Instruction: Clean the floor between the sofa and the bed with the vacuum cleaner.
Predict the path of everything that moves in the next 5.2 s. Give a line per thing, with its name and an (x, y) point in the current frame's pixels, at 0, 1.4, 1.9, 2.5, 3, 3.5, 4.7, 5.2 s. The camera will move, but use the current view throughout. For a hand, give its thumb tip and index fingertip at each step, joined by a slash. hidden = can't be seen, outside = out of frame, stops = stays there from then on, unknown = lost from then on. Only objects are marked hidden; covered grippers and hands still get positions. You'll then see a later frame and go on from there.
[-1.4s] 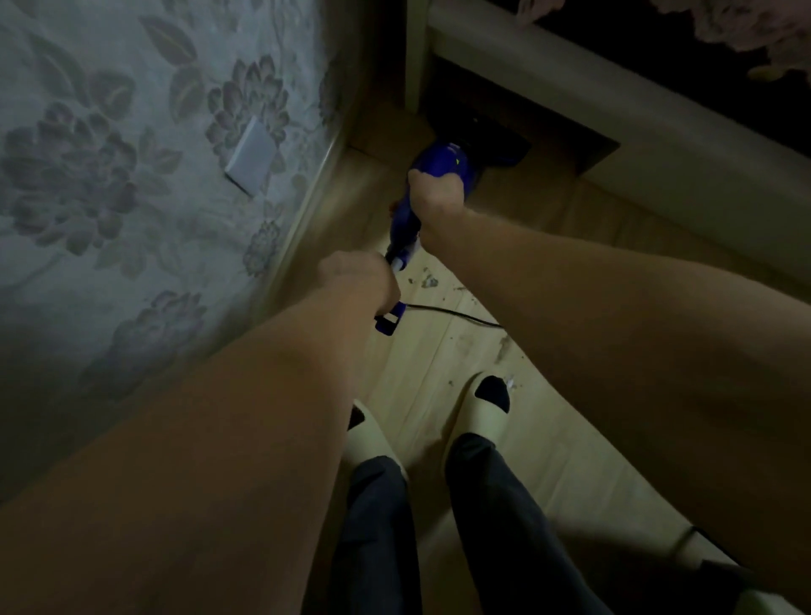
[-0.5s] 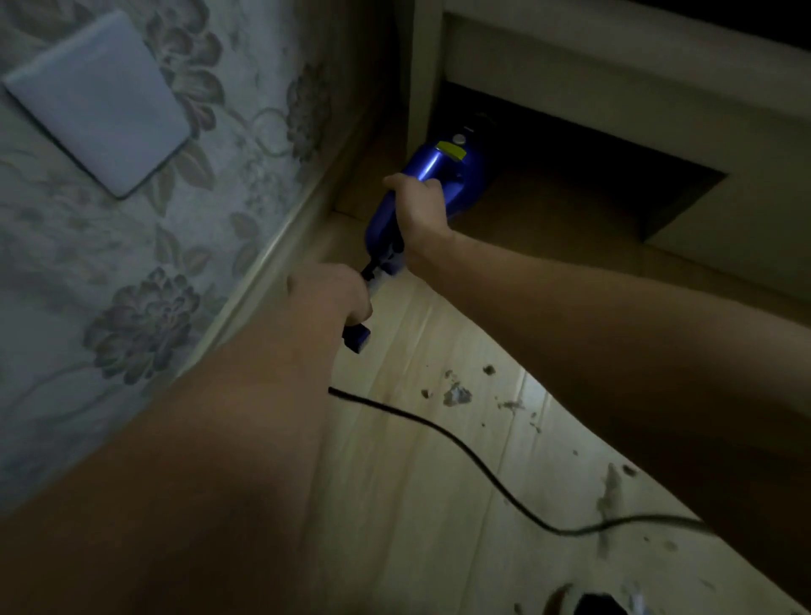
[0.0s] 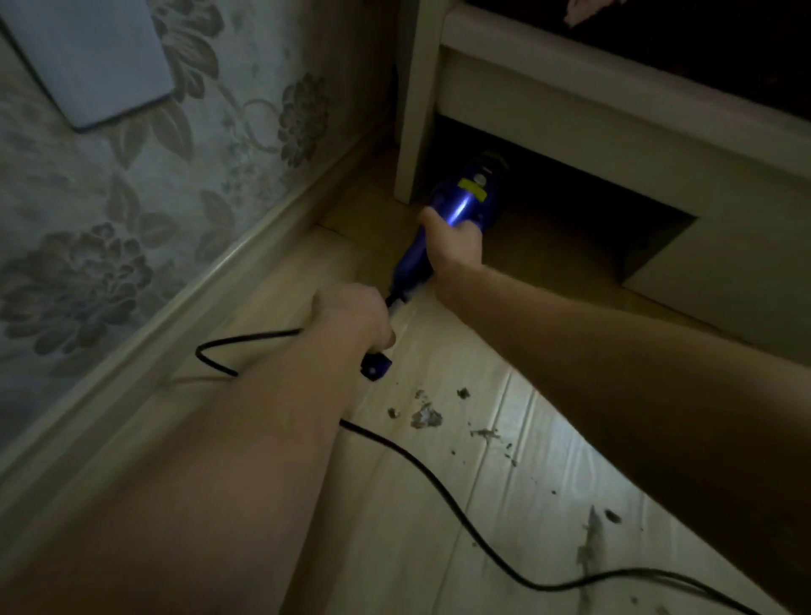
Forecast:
blue corded stick vacuum cleaner: (454, 213) (474, 172) (413, 248) (463, 177) (479, 182) (490, 171) (490, 178) (485, 184)
left hand: (378, 329)/(364, 324) (436, 285)/(406, 277) (342, 392)/(320, 381) (415, 276)/(402, 272) (430, 287)/(419, 279) (441, 275)/(427, 268) (437, 278)/(434, 276) (429, 287)/(424, 289)
right hand: (420, 215)/(432, 230) (443, 171)/(450, 181) (361, 257)/(373, 264) (445, 165)/(453, 178) (456, 174)/(467, 184) (470, 166)/(474, 179) (473, 170)/(472, 184) (463, 177)/(465, 189)

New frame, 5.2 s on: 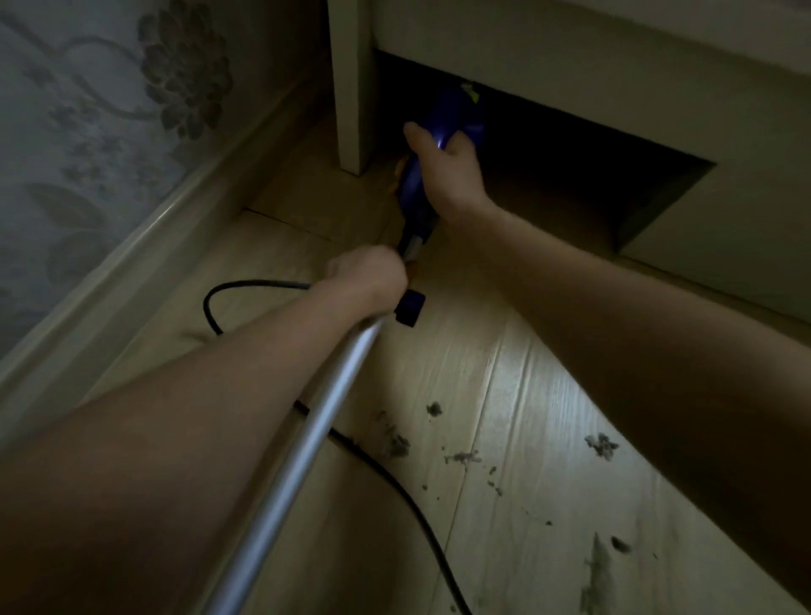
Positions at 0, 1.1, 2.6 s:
blue corded stick vacuum cleaner: (441, 137) (314, 104) (750, 248)
left hand: (384, 277)/(379, 279) (163, 423)/(144, 439) unknown
right hand: (409, 130)/(417, 146) (181, 80)/(235, 161) (542, 407)/(539, 378)

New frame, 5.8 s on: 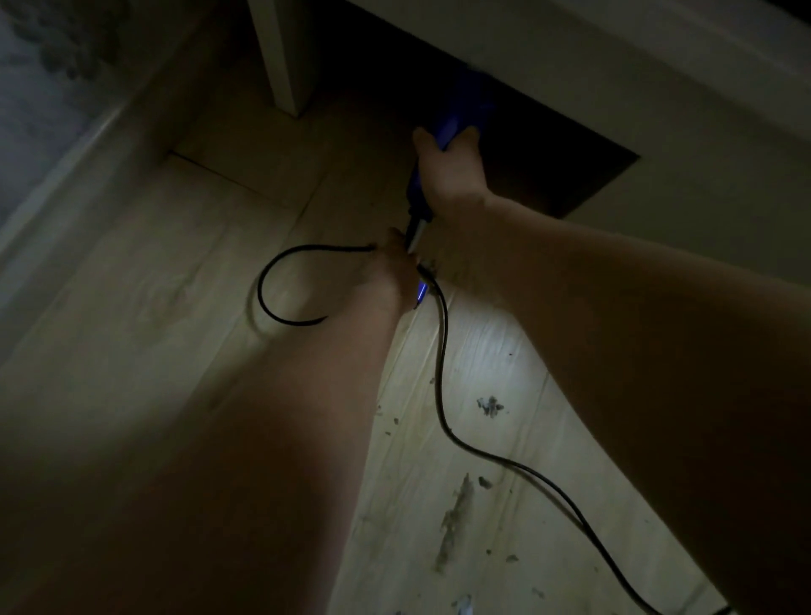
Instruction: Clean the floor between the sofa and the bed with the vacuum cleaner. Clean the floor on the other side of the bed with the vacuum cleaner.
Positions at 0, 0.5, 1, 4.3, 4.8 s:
blue corded stick vacuum cleaner: (452, 127) (444, 134) (314, 330) hidden hidden
right hand: (421, 129)/(450, 135) (407, 140)/(444, 147) (208, 406)/(277, 396) unknown

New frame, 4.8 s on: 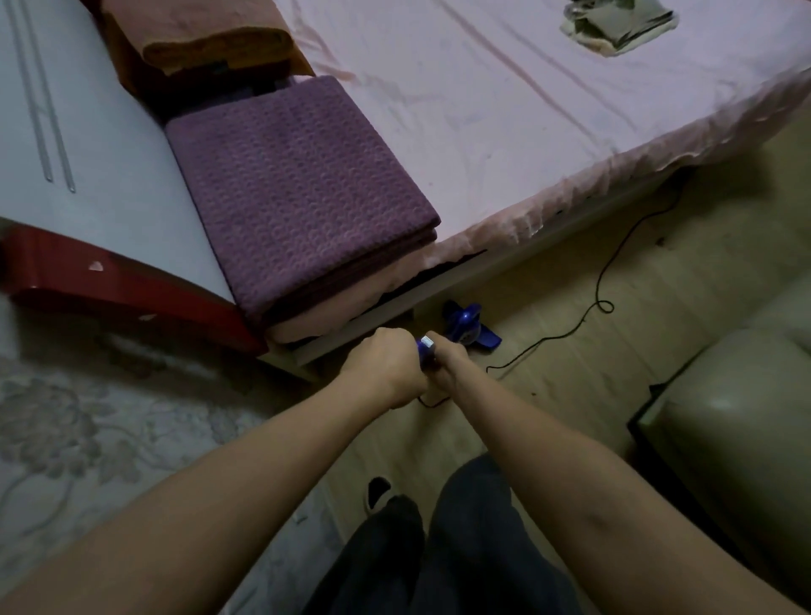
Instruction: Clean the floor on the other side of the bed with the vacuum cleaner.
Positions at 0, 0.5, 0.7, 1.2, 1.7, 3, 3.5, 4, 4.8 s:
blue corded stick vacuum cleaner: (459, 330) (531, 266) (582, 219) (659, 145) (725, 95) outside outside outside outside
right hand: (423, 342)/(427, 342) (499, 284)/(490, 292) (556, 266)/(559, 280) (626, 228)/(632, 227) (690, 190)/(694, 184) outside outside outside outside

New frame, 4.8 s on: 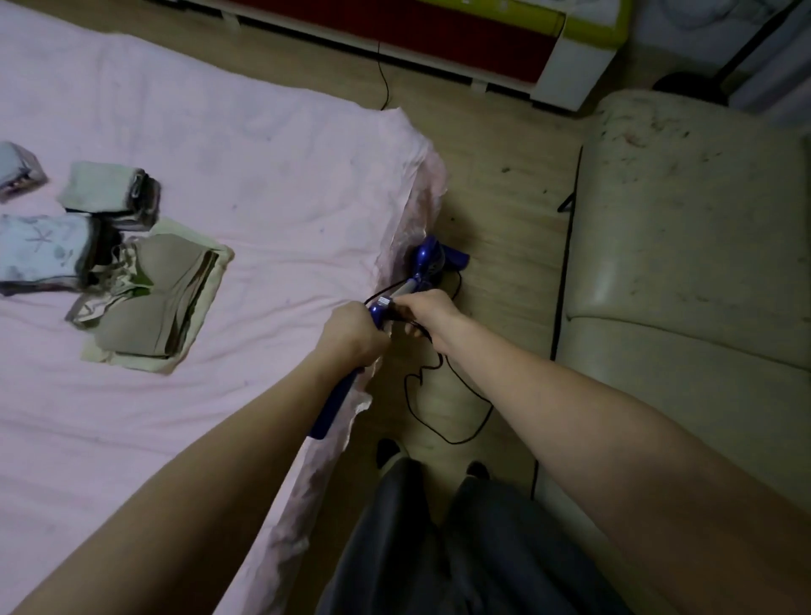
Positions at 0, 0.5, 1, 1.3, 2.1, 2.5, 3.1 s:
blue corded stick vacuum cleaner: (423, 264) (459, 205) (520, 88) (534, 29) outside outside outside
left hand: (383, 330)/(374, 331) (449, 243)/(444, 238) (517, 140)/(505, 141) (542, 74)/(540, 72) outside outside outside
right hand: (393, 299)/(398, 306) (469, 245)/(457, 257) (545, 154)/(533, 164) (555, 73)/(549, 70) outside outside outside

